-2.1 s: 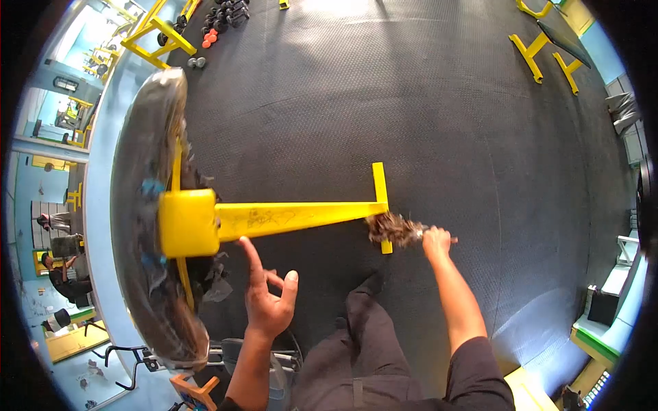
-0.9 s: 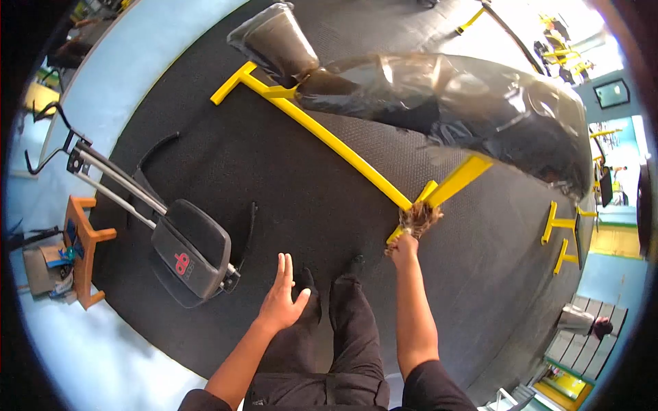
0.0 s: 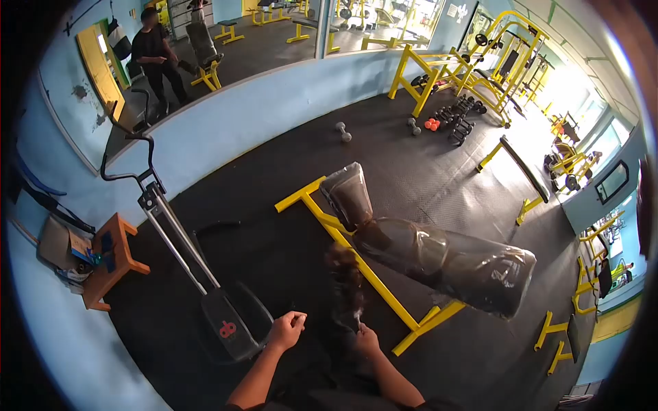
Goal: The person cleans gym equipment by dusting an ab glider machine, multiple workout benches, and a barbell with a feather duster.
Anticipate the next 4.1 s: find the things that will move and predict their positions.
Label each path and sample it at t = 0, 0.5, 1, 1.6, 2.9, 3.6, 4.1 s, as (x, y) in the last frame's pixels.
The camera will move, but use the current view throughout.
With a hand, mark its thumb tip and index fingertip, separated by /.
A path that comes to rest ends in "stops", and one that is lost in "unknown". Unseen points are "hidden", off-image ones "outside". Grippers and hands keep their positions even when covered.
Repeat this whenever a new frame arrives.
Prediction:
brown feather duster: (347, 288) (324, 228) (333, 217) (304, 185) (307, 225) (321, 193) (347, 171)
left hand: (305, 318)/(303, 316) (288, 253)/(282, 260) (279, 212)/(279, 213) (253, 196)/(254, 197) (288, 190)/(292, 190) (300, 172)/(303, 170) (285, 139)/(287, 138)
right hand: (358, 331)/(356, 329) (338, 261)/(339, 258) (315, 245)/(326, 240) (288, 201)/(297, 198) (295, 240)/(299, 243) (308, 193)/(303, 190) (324, 175)/(325, 174)

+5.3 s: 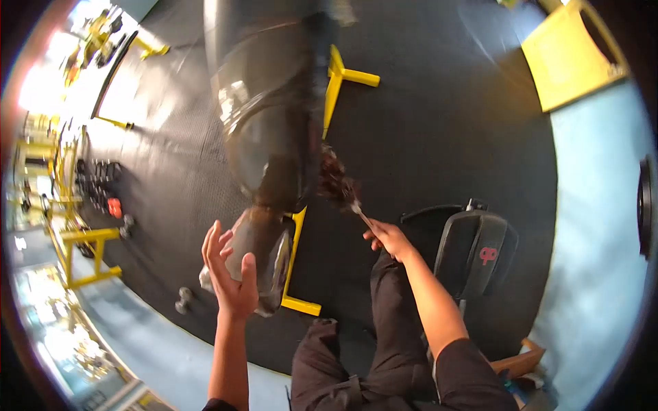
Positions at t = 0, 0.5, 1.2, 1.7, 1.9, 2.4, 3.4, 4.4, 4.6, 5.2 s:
brown feather duster: (341, 189) (334, 46) (327, 221) (359, 99) (368, 88) (339, 191) (397, 40) outside outside outside
left hand: (244, 255)/(215, 227) (318, 94)/(287, 53) (319, 93)/(263, 64) unknown
right hand: (373, 226)/(365, 220) (371, 88)/(355, 87) (362, 226)/(360, 229) (390, 118)/(387, 118) (387, 113)/(387, 113) (369, 212)/(368, 213) (447, 90)/(454, 100) outside outside outside

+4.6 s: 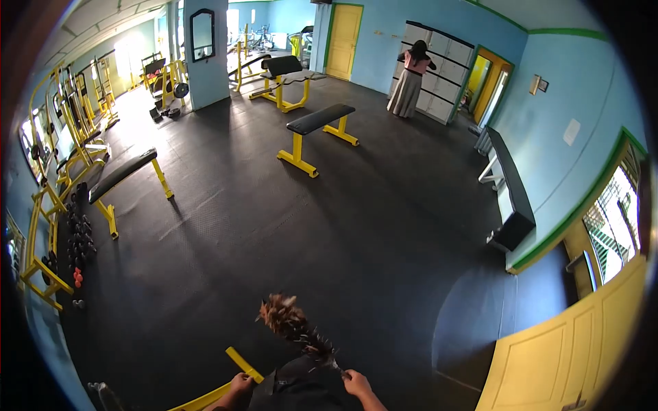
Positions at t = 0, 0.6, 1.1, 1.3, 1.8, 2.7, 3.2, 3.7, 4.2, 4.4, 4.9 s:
brown feather duster: (301, 333) (337, 227) (341, 163) (330, 150) (314, 125) (321, 118) (295, 133) (320, 119) (323, 117) (321, 116) (358, 105)
left hand: (252, 377)/(248, 378) (301, 237)/(299, 239) (297, 232)/(295, 241) (301, 212)/(301, 223) (298, 142)/(297, 148) (315, 132)/(313, 136) (306, 132)/(302, 136) (315, 122)/(309, 123) (330, 122)/(322, 124) stops
right hand: (340, 375)/(342, 374) (369, 257)/(370, 259) (373, 174)/(373, 176) (360, 161)/(361, 164) (339, 131)/(339, 135) (337, 121)/(337, 123) (318, 133)/(316, 135) (339, 120)/(339, 122) (342, 119)/(341, 121) (341, 119)/(339, 120) (364, 109)/(365, 111)

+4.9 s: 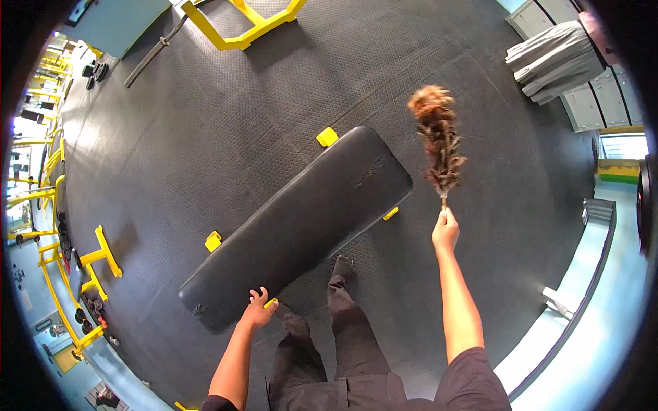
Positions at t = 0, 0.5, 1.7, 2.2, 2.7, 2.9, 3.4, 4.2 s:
brown feather duster: (440, 152) (219, 276) (184, 346) (282, 300) (435, 175) (410, 157) (242, 223) (417, 230)
left hand: (277, 304)/(261, 288) (282, 312)/(268, 290) (221, 365)/(214, 356) (231, 346)/(223, 333) (281, 300)/(264, 278) (288, 294)/(270, 275) (287, 294)/(271, 274) (292, 302)/(274, 275)
right hand: (443, 212)/(444, 208) (276, 303)/(276, 299) (190, 348)/(194, 344) (308, 318)/(317, 312) (468, 222)/(469, 223) (443, 192)/(444, 193) (305, 243)/(308, 238) (401, 292)/(403, 286)

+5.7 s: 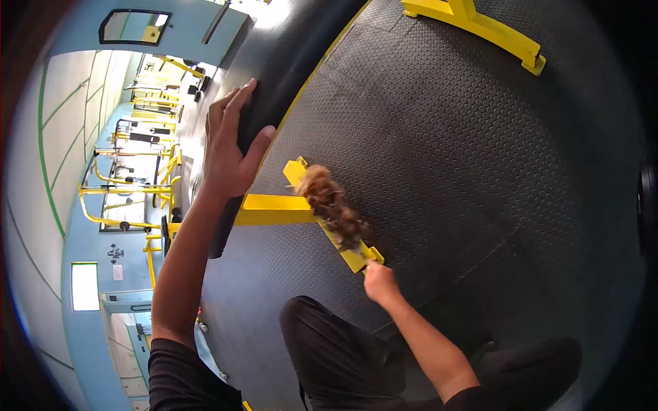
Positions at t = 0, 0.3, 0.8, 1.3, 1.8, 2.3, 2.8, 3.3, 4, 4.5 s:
brown feather duster: (337, 214) (275, 225) outside (287, 196) (333, 211) (362, 217) (273, 197) (287, 201) (395, 249) (357, 191)
right hand: (368, 265)/(366, 265) (320, 272)/(316, 261) (491, 22)/(483, 26) (324, 264)/(321, 251) (371, 266)/(369, 261) (431, 237)/(432, 235) (326, 158)/(328, 159) (356, 173)/(356, 169) (459, 215)/(463, 210) (411, 190)/(416, 191)

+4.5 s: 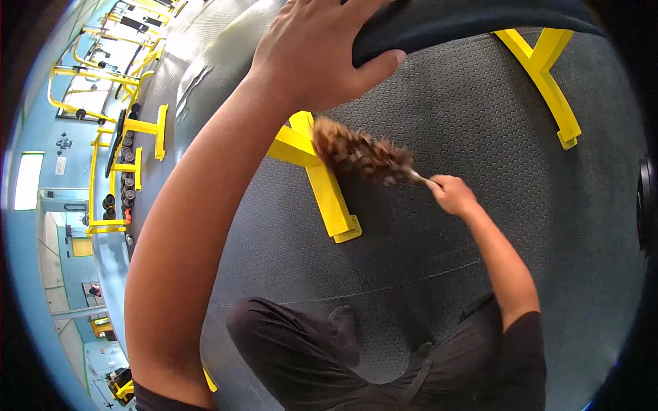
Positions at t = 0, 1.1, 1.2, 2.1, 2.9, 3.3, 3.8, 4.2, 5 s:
brown feather duster: (372, 158) (299, 236) (287, 229) (272, 140) (339, 256) (414, 282) hidden hidden (587, 52)
left hand: (397, 58)/outside (281, 236)/(278, 213) (245, 221)/(241, 205) (206, 207)/(207, 201) (264, 198)/(262, 185) (338, 295)/(337, 286) outside unknown
right hand: (430, 184)/(431, 186) (366, 322)/(360, 299) (349, 308)/(338, 279) (279, 182)/(286, 178) (391, 314)/(397, 300) (427, 382)/(428, 377) unknown

